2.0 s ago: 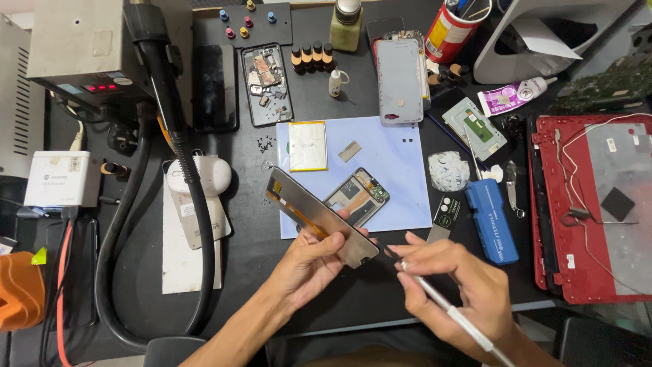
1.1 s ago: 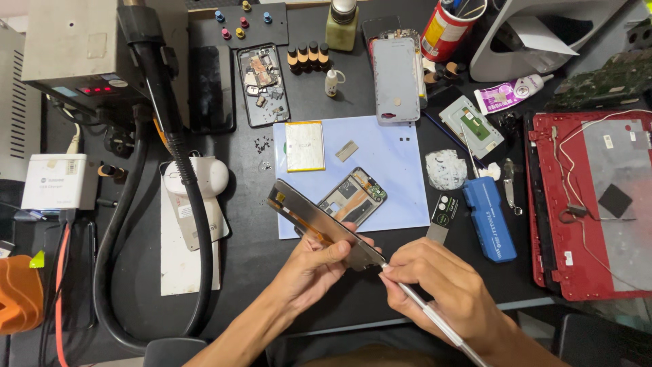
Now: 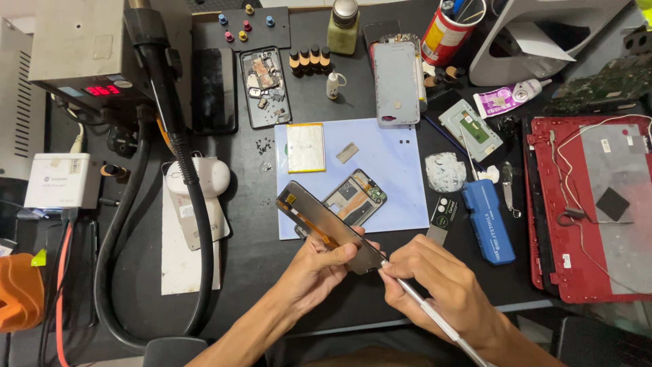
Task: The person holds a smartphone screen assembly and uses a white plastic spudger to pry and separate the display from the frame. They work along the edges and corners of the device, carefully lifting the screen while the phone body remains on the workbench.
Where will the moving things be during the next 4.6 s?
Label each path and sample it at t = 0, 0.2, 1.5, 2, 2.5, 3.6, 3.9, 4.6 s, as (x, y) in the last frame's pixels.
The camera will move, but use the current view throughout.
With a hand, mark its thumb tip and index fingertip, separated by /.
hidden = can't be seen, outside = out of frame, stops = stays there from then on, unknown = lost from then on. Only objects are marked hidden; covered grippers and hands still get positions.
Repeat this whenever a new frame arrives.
white-silver pry tool with flat blade: (427, 308) (427, 308) (421, 306) (419, 303) (430, 293) (416, 298) stops
right hand: (384, 277)/(393, 269) (384, 276)/(391, 269) (382, 277)/(389, 264) (382, 276)/(390, 265) (395, 269)/(399, 254) (385, 274)/(388, 260) stops

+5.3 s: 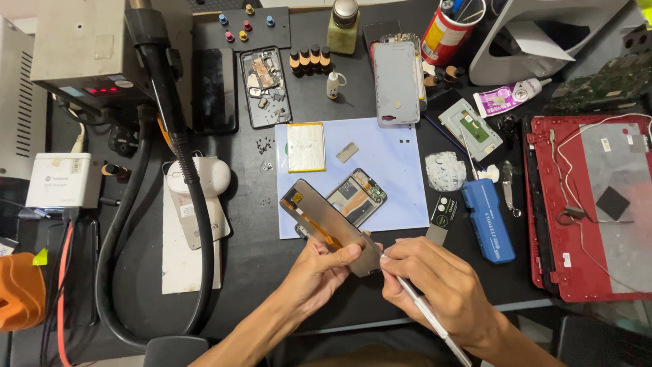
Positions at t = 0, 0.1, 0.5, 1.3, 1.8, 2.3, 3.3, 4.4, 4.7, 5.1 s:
smartphone screen assembly with orange flex cable: (331, 227) (334, 230) (335, 231) (350, 246) (359, 253) (360, 253) (358, 272) (352, 255) stops
white-silver pry tool with flat blade: (417, 300) (413, 296) (413, 296) (410, 289) (414, 289) (427, 276) (409, 308) (402, 301) (400, 295) (398, 290)
left hand: (354, 250)/(359, 234) (360, 251)/(364, 236) (360, 253)/(364, 236) (375, 271)/(376, 251) (382, 280)/(384, 259) (377, 282)/(380, 251) (351, 254)/(355, 239) (344, 238)/(348, 227) stops
right hand: (385, 272)/(388, 259) (383, 271)/(387, 259) (385, 272)/(388, 259) (381, 267)/(385, 254) (383, 268)/(386, 251) (387, 261)/(392, 240) (384, 286)/(394, 279) (373, 278)/(378, 267) (372, 276)/(378, 265) (372, 273)/(375, 261)

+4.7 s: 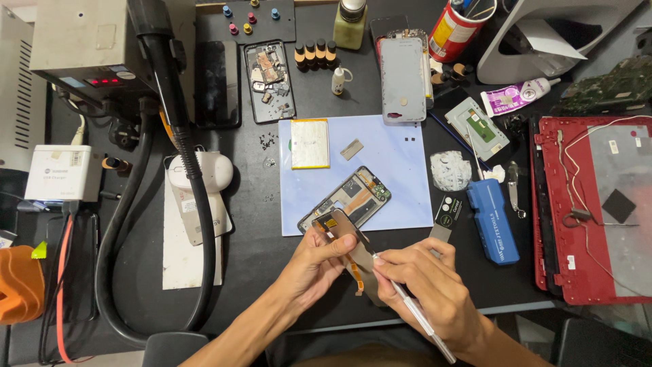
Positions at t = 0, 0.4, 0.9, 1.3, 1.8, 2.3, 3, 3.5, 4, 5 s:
smartphone screen assembly with orange flex cable: (357, 255) (357, 257) (356, 258) (356, 259) (355, 260) (358, 262) (355, 256) (352, 255) (364, 240) (373, 252)
white-silver pry tool with flat blade: (404, 297) (402, 292) (410, 294) (411, 290) (409, 292) (406, 293) (414, 307) (414, 307) (413, 279) (423, 297)
left hand: (349, 238)/(351, 224) (351, 240)/(353, 227) (348, 231)/(352, 214) (352, 235)/(355, 219) (354, 238)/(358, 222) (355, 242)/(357, 227) (350, 242)/(354, 233) (348, 242)/(351, 229) (363, 223)/(361, 205) (376, 246)/(374, 233)
right hand: (376, 277)/(383, 266) (376, 274)/(380, 262) (383, 271)/(388, 254) (381, 266)/(387, 249) (382, 267)/(389, 254) (378, 268)/(381, 251) (378, 278)/(388, 270) (375, 276)/(380, 269) (385, 255)/(393, 249) (395, 273)/(402, 268)

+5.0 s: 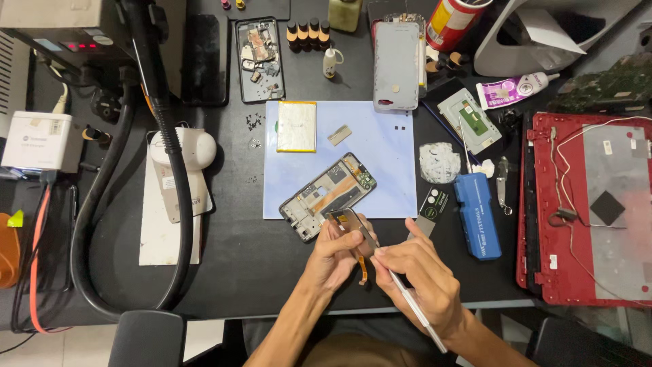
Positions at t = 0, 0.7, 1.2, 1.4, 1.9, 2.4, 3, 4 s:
smartphone screen assembly with orange flex cable: (357, 240) (357, 241) (359, 241) (360, 243) (378, 261) (380, 265) (375, 266) (380, 286)
white-silver pry tool with flat blade: (401, 287) (404, 290) (403, 285) (404, 284) (441, 252) (451, 251) (454, 262) (465, 265)
left hand: (360, 234)/(360, 220) (360, 236)/(360, 221) (362, 237)/(363, 225) (365, 240)/(365, 224) (374, 245)/(365, 221) (394, 253)/(378, 245) (394, 255)/(375, 257) (396, 264)/(384, 250)
right hand: (376, 261)/(382, 257) (378, 263)/(386, 258) (375, 260)/(383, 254) (377, 256)/(385, 250) (396, 244)/(398, 227) (404, 242)/(401, 238) (408, 245)/(412, 239) (426, 229)/(439, 239)

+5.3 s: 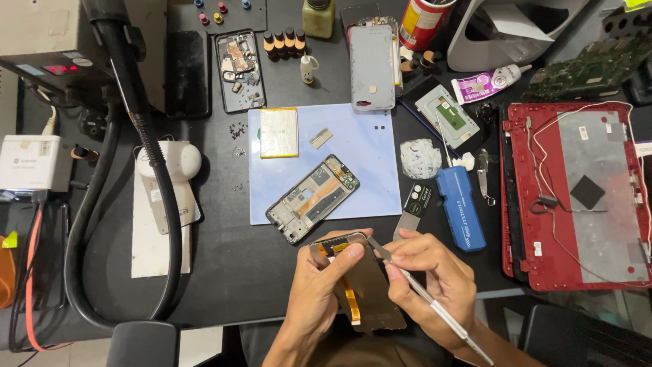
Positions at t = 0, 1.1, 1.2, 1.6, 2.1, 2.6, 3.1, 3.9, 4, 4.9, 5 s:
left hand: (357, 248)/(366, 236) (364, 254)/(373, 248) (366, 253)/(374, 252) (358, 251)/(369, 242) (357, 251)/(368, 244) (356, 249)/(366, 241) (357, 251)/(367, 244) (355, 248)/(366, 240) (356, 248)/(367, 240) (356, 251)/(367, 245) (356, 251)/(366, 245)

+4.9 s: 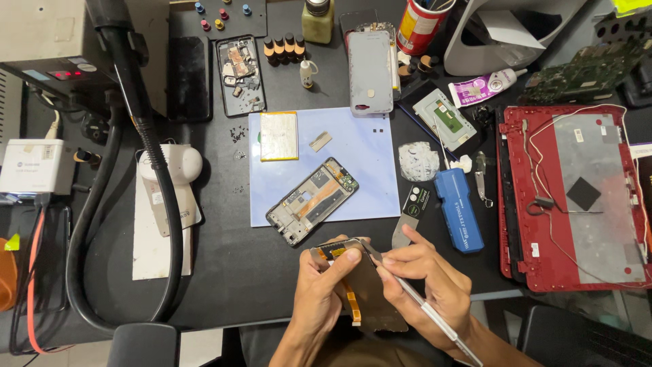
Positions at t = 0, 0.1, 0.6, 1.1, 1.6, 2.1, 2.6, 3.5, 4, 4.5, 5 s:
smartphone screen assembly with orange flex cable: (360, 285) (358, 285) (357, 285) (356, 286) (355, 285) (353, 284) (352, 283) (344, 286) (345, 280) (347, 284) (362, 248)
white-silver pry tool with flat blade: (422, 304) (422, 304) (424, 305) (426, 305) (423, 304) (425, 304) (424, 303) (436, 289) (430, 293) (434, 292) (421, 256)
left hand: (355, 253)/(365, 247) (354, 253)/(365, 248) (357, 256)/(365, 249) (355, 254)/(362, 253) (357, 255)/(366, 251) (356, 256)/(360, 257) (357, 257)/(365, 249) (366, 271)/(369, 266) (370, 274)/(371, 268) (372, 278)/(370, 277) (377, 245)/(375, 236)
right hand: (385, 273)/(392, 266) (385, 275)/(394, 268) (385, 273)/(392, 266) (389, 274)/(398, 268) (384, 274)/(391, 264) (386, 275)/(395, 267) (385, 272)/(392, 265) (397, 256)/(394, 242) (389, 271)/(388, 254) (391, 275)/(392, 264) (388, 241)/(395, 233)

